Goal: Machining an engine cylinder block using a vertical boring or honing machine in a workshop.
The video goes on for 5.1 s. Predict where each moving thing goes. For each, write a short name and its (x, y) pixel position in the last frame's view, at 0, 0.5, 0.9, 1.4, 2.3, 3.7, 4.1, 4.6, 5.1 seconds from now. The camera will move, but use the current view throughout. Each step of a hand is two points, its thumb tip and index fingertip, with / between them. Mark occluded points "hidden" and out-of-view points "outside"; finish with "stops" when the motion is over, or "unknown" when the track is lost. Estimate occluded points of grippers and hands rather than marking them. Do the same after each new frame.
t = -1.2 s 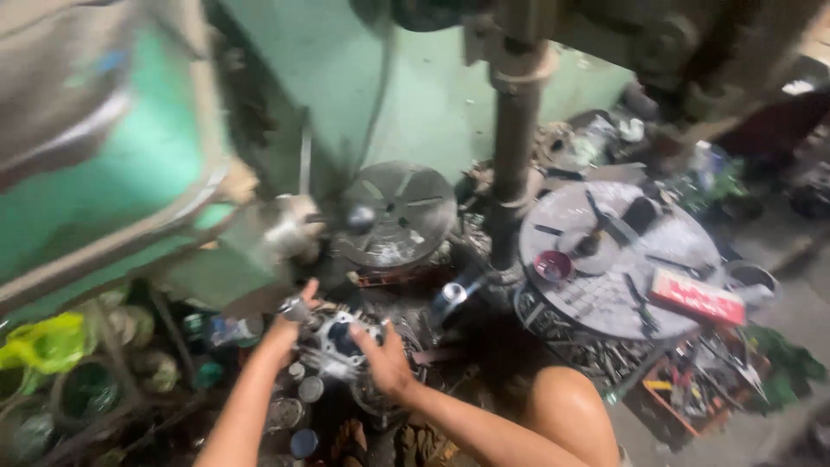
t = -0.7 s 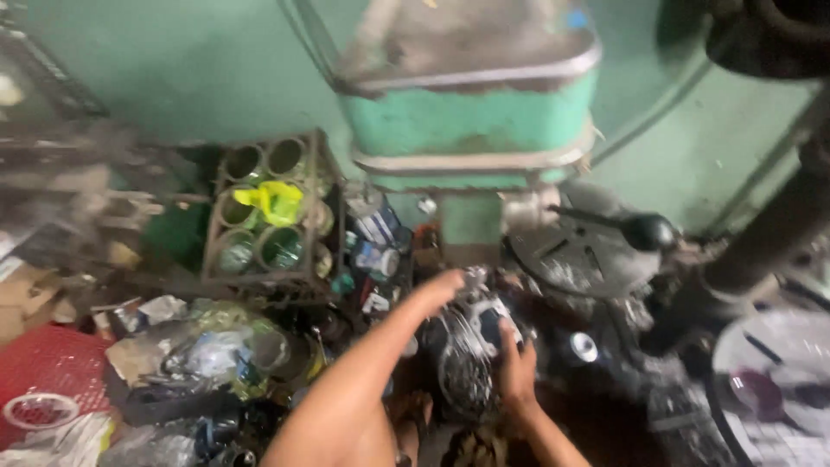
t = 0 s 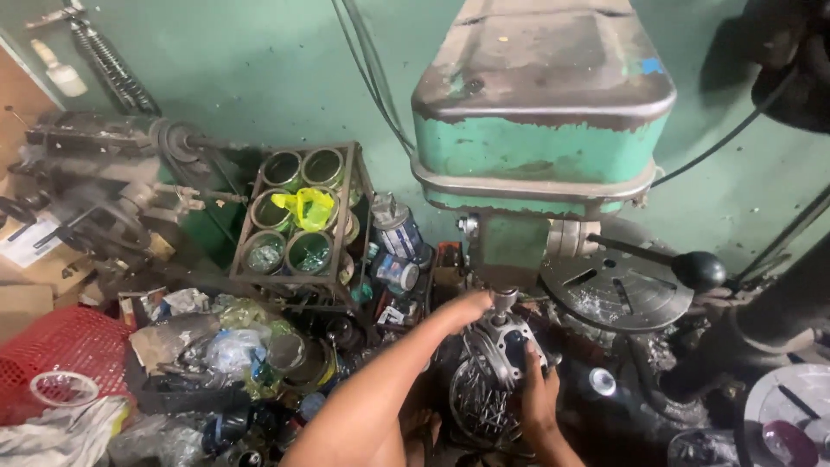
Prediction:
left hand: (507, 292)/(507, 302) (502, 296)/(504, 308) (504, 286)/(508, 304) (502, 294)/(506, 309) (503, 290)/(505, 301) (507, 295)/(506, 294) (491, 299)/(497, 308) (527, 291)/(508, 287) (534, 290)/(511, 289)
right hand: (530, 343)/(533, 347) (531, 344)/(533, 350) (531, 342)/(533, 345) (532, 347)/(531, 349) (533, 344)/(537, 346) (534, 349)/(555, 370) (526, 330)/(536, 344) (540, 347)/(535, 342) (539, 349)/(557, 368)

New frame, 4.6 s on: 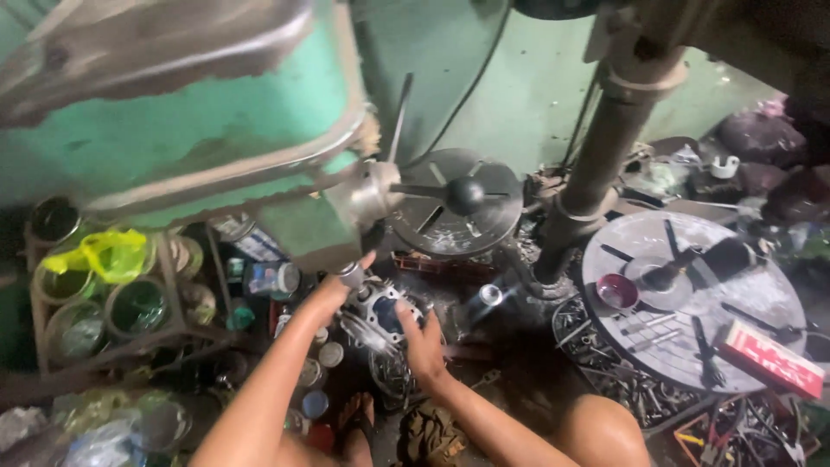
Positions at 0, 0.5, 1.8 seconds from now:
right hand: (402, 303)/(403, 297) (402, 305)/(433, 309) (399, 307)/(430, 310)

